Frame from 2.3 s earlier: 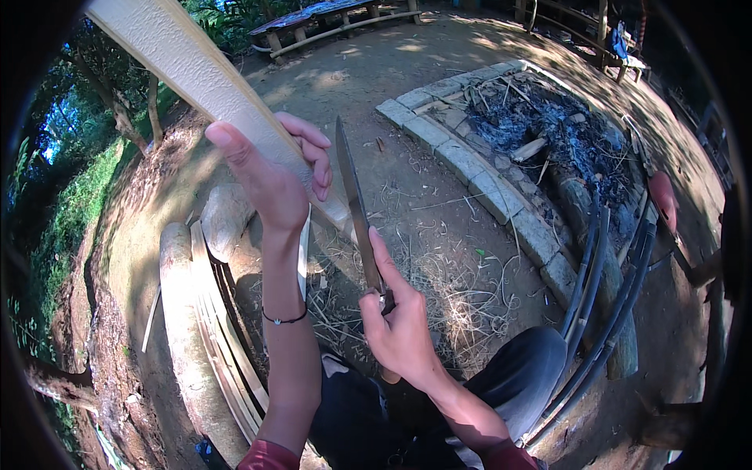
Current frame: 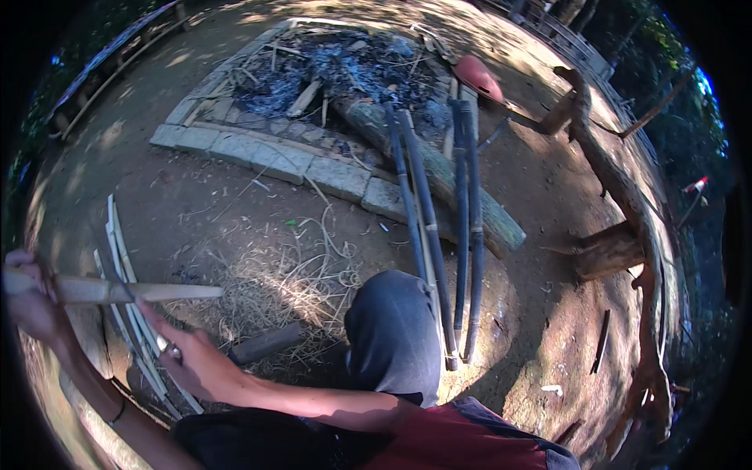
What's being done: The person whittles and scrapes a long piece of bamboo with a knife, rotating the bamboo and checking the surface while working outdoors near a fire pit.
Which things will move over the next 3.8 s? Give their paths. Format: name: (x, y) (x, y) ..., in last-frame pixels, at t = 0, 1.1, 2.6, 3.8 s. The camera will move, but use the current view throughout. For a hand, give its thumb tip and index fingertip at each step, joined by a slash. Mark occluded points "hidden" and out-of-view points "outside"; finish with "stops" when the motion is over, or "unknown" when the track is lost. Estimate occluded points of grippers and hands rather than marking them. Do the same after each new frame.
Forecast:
long tapered bamboo strip: (85, 290) (33, 331) hidden hidden
long knife with wooden handle: (143, 310) (131, 344) (170, 319) (188, 317)
right hand: (172, 356)/(144, 301) (183, 391)/(148, 341) (194, 352)/(171, 304) (202, 340)/(184, 300)

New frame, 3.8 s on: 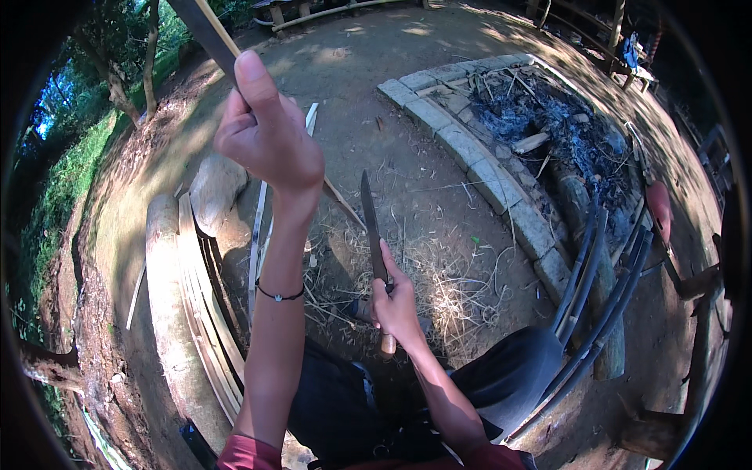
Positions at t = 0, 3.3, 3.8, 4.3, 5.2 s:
long tapered bamboo strip: (228, 61) hidden hidden (331, 185) (283, 149)
long knife with wooden handle: (377, 256) (375, 241) (379, 260) (390, 281) (403, 268)
right hand: (376, 283)/(383, 241) (371, 286)/(384, 247) (372, 283)/(386, 257) (385, 287)/(397, 268) (402, 288)/(413, 255)

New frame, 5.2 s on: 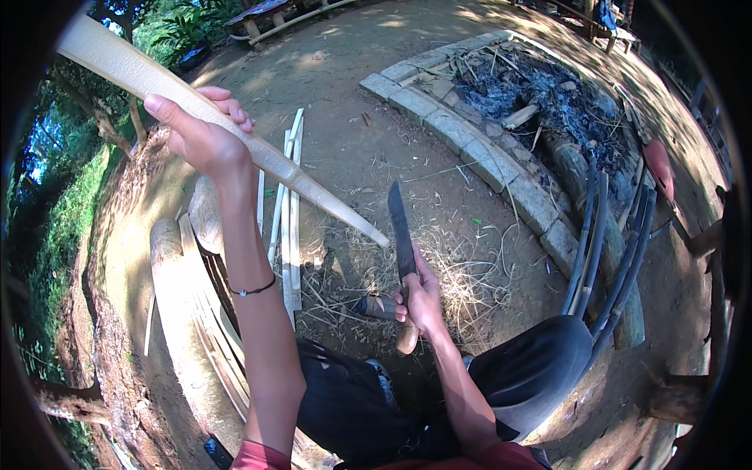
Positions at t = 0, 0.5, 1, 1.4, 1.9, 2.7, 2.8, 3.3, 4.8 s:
long tapered bamboo strip: (261, 155) (298, 162) (297, 163) (306, 162) (296, 166) (305, 167) (311, 161) (318, 159) (310, 159)
long knife with wooden handle: (405, 258) (375, 262) (373, 255) (378, 253) (385, 253) (383, 253) (393, 256) (392, 260) (379, 243)
left hand: (146, 106)/(225, 90) (191, 67)/(251, 102) (178, 75)/(222, 122) (190, 70)/(227, 120) (175, 85)/(214, 127) (190, 70)/(227, 120) (191, 69)/(226, 117) (202, 61)/(239, 114) (192, 66)/(234, 120)
right hand: (407, 280)/(414, 244) (381, 300)/(386, 254) (377, 294)/(384, 255) (381, 288)/(389, 250) (382, 283)/(390, 249) (386, 278)/(393, 246) (389, 280)/(392, 254) (392, 281)/(397, 252) (380, 275)/(388, 238)

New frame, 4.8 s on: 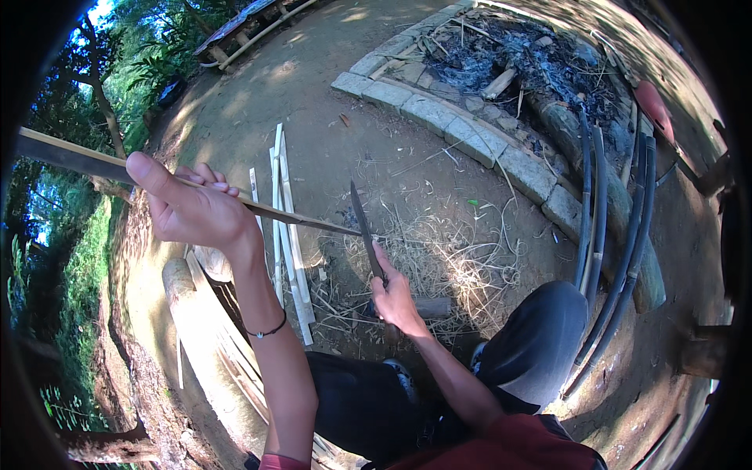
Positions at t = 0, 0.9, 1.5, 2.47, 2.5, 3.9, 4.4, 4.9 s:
long tapered bamboo strip: (254, 208) (255, 206) (256, 206) (283, 165) (301, 156) (283, 139) (280, 145) (282, 139)
long knife with wooden handle: (370, 249) (376, 251) (370, 249) (390, 260) (403, 260) (389, 250) (380, 252) (391, 259)
left hand: (123, 167)/(180, 190) (130, 148)/(184, 189) (127, 150)/(179, 185) (181, 65)/(221, 117) (194, 53)/(233, 107) (181, 47)/(216, 98) (180, 49)/(213, 102) (188, 44)/(215, 98)
right hand: (377, 280)/(378, 242) (382, 275)/(385, 242) (376, 275)/(380, 240) (391, 275)/(398, 250) (400, 273)/(407, 250) (390, 269)/(396, 243) (384, 273)/(391, 244) (389, 279)/(396, 252)

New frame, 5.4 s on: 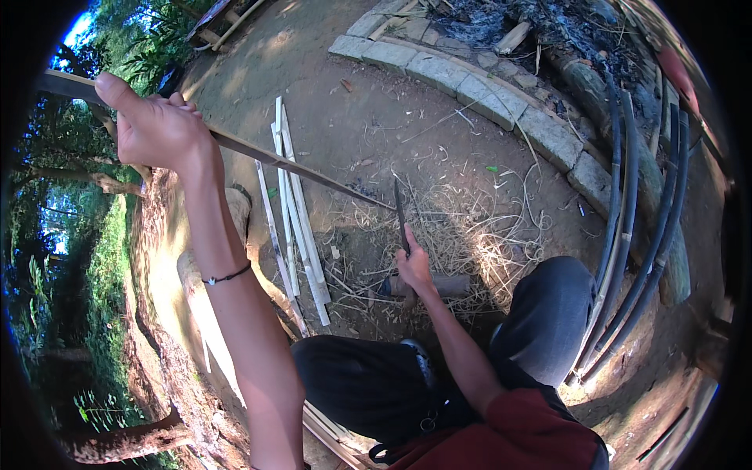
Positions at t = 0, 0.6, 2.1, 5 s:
long tapered bamboo strip: (240, 146) (245, 146) (224, 150) (225, 288)
long knife with wooden handle: (403, 235) (395, 234) (405, 234) (371, 279)
left hand: (100, 82)/(154, 116) (99, 82)/(153, 112) (98, 99)/(149, 125) (92, 288)/(102, 295)
right hand: (401, 252)/(407, 224) (394, 257)/(402, 227) (405, 249)/(412, 225) (374, 301)/(374, 273)

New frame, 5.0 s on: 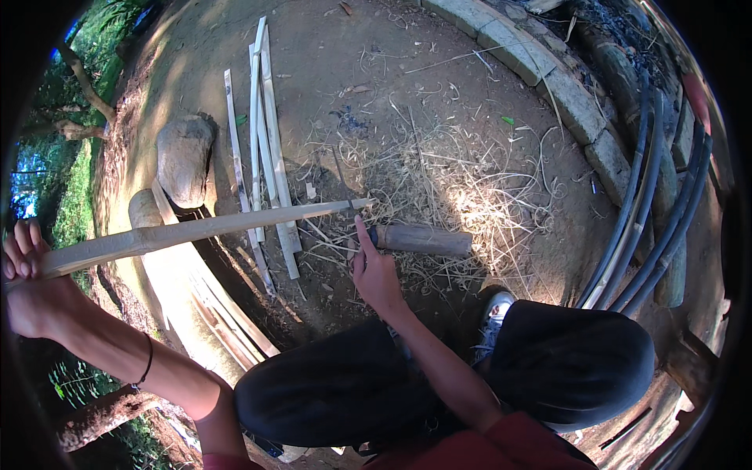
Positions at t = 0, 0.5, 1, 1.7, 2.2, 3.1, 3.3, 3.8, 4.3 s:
long tapered bamboo strip: (165, 236) (161, 231) (161, 222) (161, 214) (162, 205) (161, 214) (162, 213) (160, 204) (155, 211)
long knife with wooden handle: (358, 226) (370, 217) (372, 229) (383, 243) (379, 234) (380, 241) (375, 232) (370, 231) (363, 220)
right hand: (360, 253)/(364, 218) (373, 247)/(378, 213) (372, 267)/(377, 233) (386, 274)/(391, 241) (381, 272)/(385, 240) (382, 271)/(385, 239) (381, 268)/(384, 233) (373, 268)/(379, 229) (369, 259)/(374, 219)

